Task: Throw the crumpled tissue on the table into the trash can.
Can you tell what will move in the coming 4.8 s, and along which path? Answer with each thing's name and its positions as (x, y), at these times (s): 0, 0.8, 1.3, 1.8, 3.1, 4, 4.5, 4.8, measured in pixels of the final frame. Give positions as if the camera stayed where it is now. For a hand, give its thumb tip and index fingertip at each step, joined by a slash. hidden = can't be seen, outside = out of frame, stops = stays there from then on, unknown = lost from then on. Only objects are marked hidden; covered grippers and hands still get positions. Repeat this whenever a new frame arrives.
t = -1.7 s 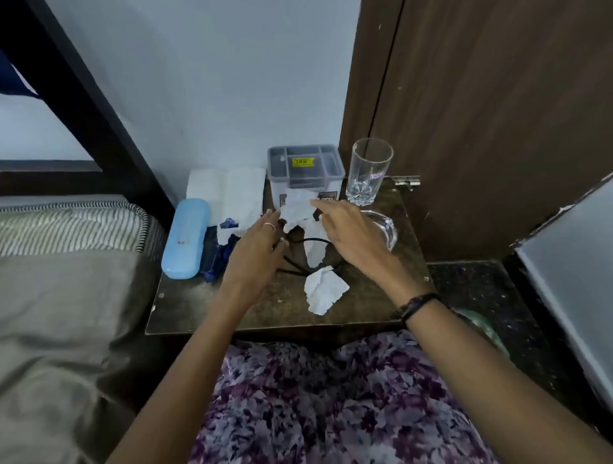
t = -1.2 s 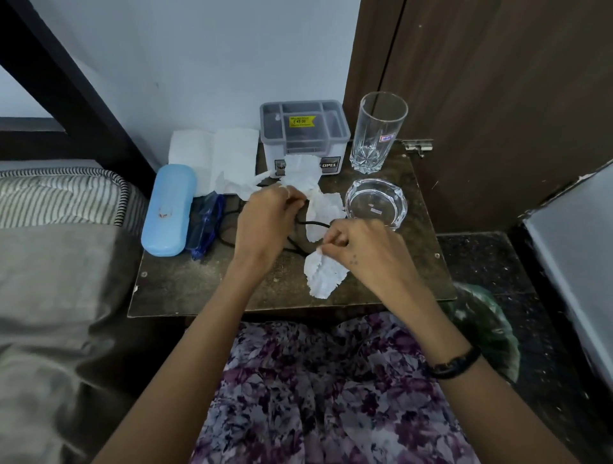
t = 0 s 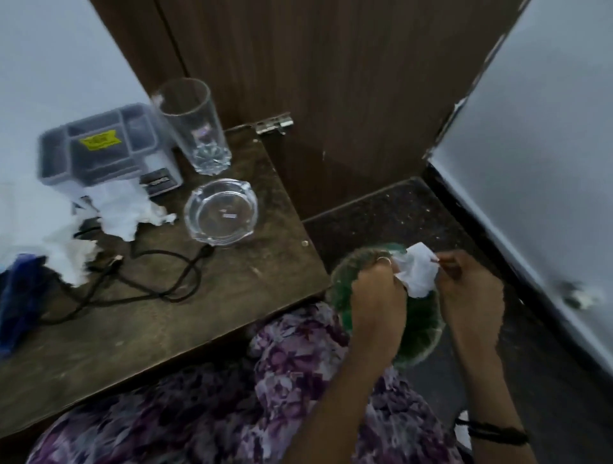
crumpled white tissue: (120, 206) (120, 206) (120, 206) (109, 215) (403, 281) hidden hidden hidden
crumpled white tissue: (69, 255) (69, 255) (69, 255) (92, 249) hidden hidden hidden hidden
small crumpled white tissue: (159, 216) (159, 216) (159, 216) (159, 216) (159, 216) (159, 216) (146, 218) (135, 202)
left hand: (383, 270)/(388, 267) (402, 286)/(408, 276) (190, 249)/(195, 225) (82, 262)/(31, 237) (384, 292)/(387, 295) (247, 250)/(252, 219) (123, 230)/(119, 227) (106, 212)/(104, 203)
right hand: (439, 266)/(434, 256) (413, 287)/(409, 283) (219, 237)/(212, 228) (107, 213)/(128, 193) (418, 295)/(414, 305) (259, 245)/(250, 240) (146, 205)/(150, 198) (137, 203)/(135, 181)

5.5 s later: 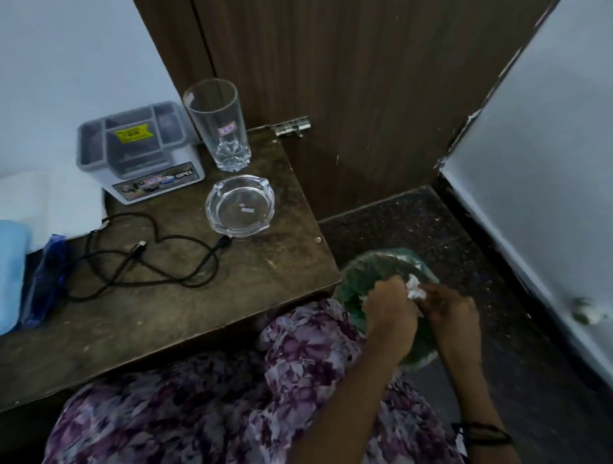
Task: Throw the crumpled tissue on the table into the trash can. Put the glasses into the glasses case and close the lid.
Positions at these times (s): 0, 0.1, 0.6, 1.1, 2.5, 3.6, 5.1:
light blue glasses case: (10, 276) (10, 276) (10, 276) (10, 276) (118, 268) (208, 283) (213, 286)
blue-framed sunglasses: (44, 280) (44, 280) (44, 280) (44, 280) (44, 280) (44, 280) (11, 267)
left hand: (398, 292)/(401, 294) (388, 294)/(393, 298) (394, 282)/(396, 278) (200, 266)/(198, 241) (68, 322)/(31, 263) (174, 327)/(125, 276) (175, 329)/(128, 276)
right hand: (417, 303)/(417, 288) (410, 303)/(410, 292) (417, 287)/(409, 276) (214, 259)/(196, 235) (114, 289)/(71, 242) (229, 314)/(212, 264) (26, 265)/(32, 265)

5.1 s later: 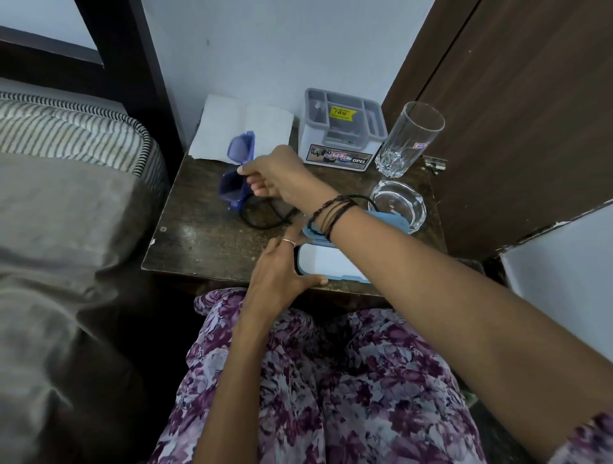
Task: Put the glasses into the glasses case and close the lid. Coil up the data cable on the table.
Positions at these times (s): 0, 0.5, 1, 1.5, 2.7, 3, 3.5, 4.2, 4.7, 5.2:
light blue glasses case: (340, 258) (352, 252) (352, 251) (355, 248) (349, 249) (338, 222) (228, 183) (216, 189) stops
blue-framed sunglasses: (238, 170) (369, 183) (348, 259) (349, 261) hidden hidden hidden hidden hidden hidden
black data cable: (268, 214) (268, 214) (268, 214) (268, 214) (268, 214) (268, 214) (268, 214) (268, 214) (318, 202) (334, 200)
left hand: (324, 278)/(306, 219) (327, 280)/(308, 215) (327, 279)/(305, 221) (333, 277)/(288, 198) (337, 269)/(331, 223) (333, 246)/(298, 204) (247, 212)/(201, 200) (253, 214)/(234, 194) (273, 223)/(285, 236) (327, 186)/(352, 191)
right hand: (241, 174)/(250, 177) (379, 189)/(379, 191) (366, 238)/(350, 239) (362, 225)/(363, 199) (376, 271)/(375, 234) (365, 239)/(376, 194) (223, 187)/(227, 187) (256, 203)/(258, 189) (295, 228)/(295, 223) (335, 179)/(310, 147)

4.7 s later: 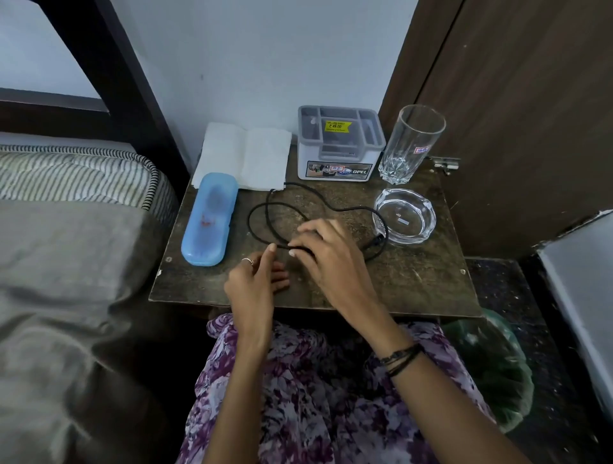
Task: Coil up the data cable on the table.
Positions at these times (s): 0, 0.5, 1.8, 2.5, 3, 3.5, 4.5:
black data cable: (311, 222) (318, 225) (303, 216) (307, 238) (302, 237) (320, 243) (336, 249)
left hand: (270, 246)/(284, 257) (312, 208)/(336, 211) (287, 191)/(317, 174) (302, 206)/(332, 226) (302, 217)/(329, 201) (318, 210)/(338, 243) (324, 210)/(348, 248)
right hand: (294, 248)/(295, 243) (325, 198)/(295, 169) (321, 199)/(307, 194) (339, 181)/(341, 181) (319, 252)/(313, 272) (322, 203)/(330, 206) (334, 207)/(332, 213)

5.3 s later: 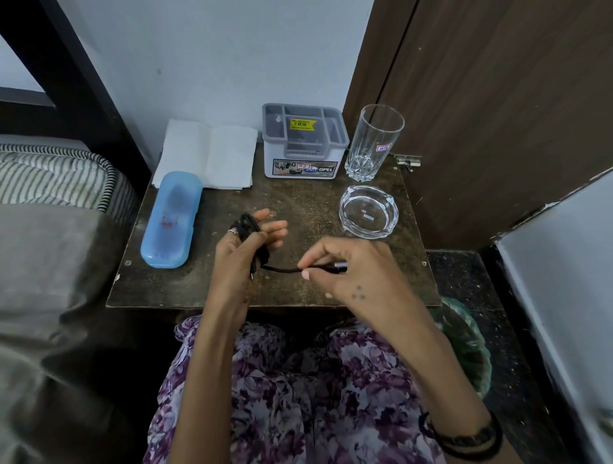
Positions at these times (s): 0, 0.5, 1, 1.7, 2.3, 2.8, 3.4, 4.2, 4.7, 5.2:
black data cable: (255, 242) (303, 261) (309, 267) (316, 266) (307, 255) (313, 256) (307, 259) (322, 273) (322, 269) (319, 269)
left hand: (266, 229)/(274, 211) (328, 265)/(332, 271) (340, 265)/(341, 282) (312, 252)/(316, 236) (290, 241)/(288, 237) (294, 246)/(290, 240) (288, 242)/(293, 241) (321, 259)/(331, 242) (316, 266)/(328, 256) (312, 259)/(331, 229)
right hand: (301, 268)/(295, 265) (293, 229)/(303, 220) (308, 229)/(318, 226) (334, 218)/(342, 219) (291, 259)/(322, 212) (311, 248)/(331, 200) (311, 255)/(324, 224) (334, 248)/(336, 257) (341, 239)/(342, 245) (342, 236)/(342, 232)

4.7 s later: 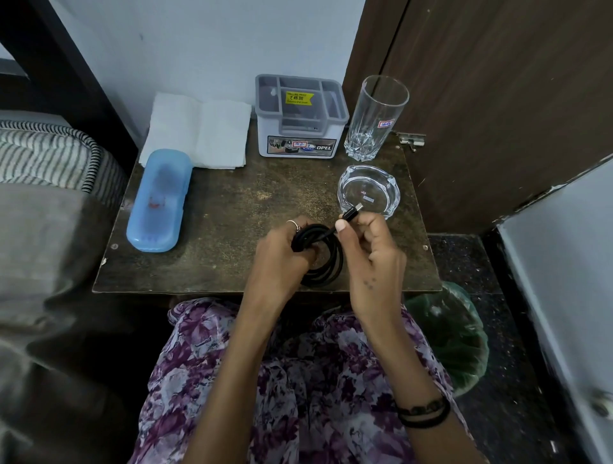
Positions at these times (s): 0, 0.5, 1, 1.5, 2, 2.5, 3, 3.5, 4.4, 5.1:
black data cable: (318, 254) (316, 253) (316, 256) (310, 258) (314, 259) (305, 248) (319, 250) (328, 240) (326, 240) (318, 246)
left hand: (312, 250)/(325, 240) (308, 243)/(329, 210) (307, 247)/(328, 204) (299, 250)/(314, 226) (315, 247)/(325, 229) (303, 233)/(320, 219) (308, 238)/(330, 221) (325, 237)/(333, 212) (324, 231)/(329, 200) (317, 233)/(315, 215)
right hand: (339, 221)/(339, 228) (340, 218)/(340, 214) (336, 223)/(326, 218) (327, 223)/(332, 221) (351, 204)/(366, 190) (319, 229)/(309, 228) (316, 252)/(329, 236) (331, 235)/(359, 230) (338, 233)/(331, 214) (325, 241)/(332, 234)

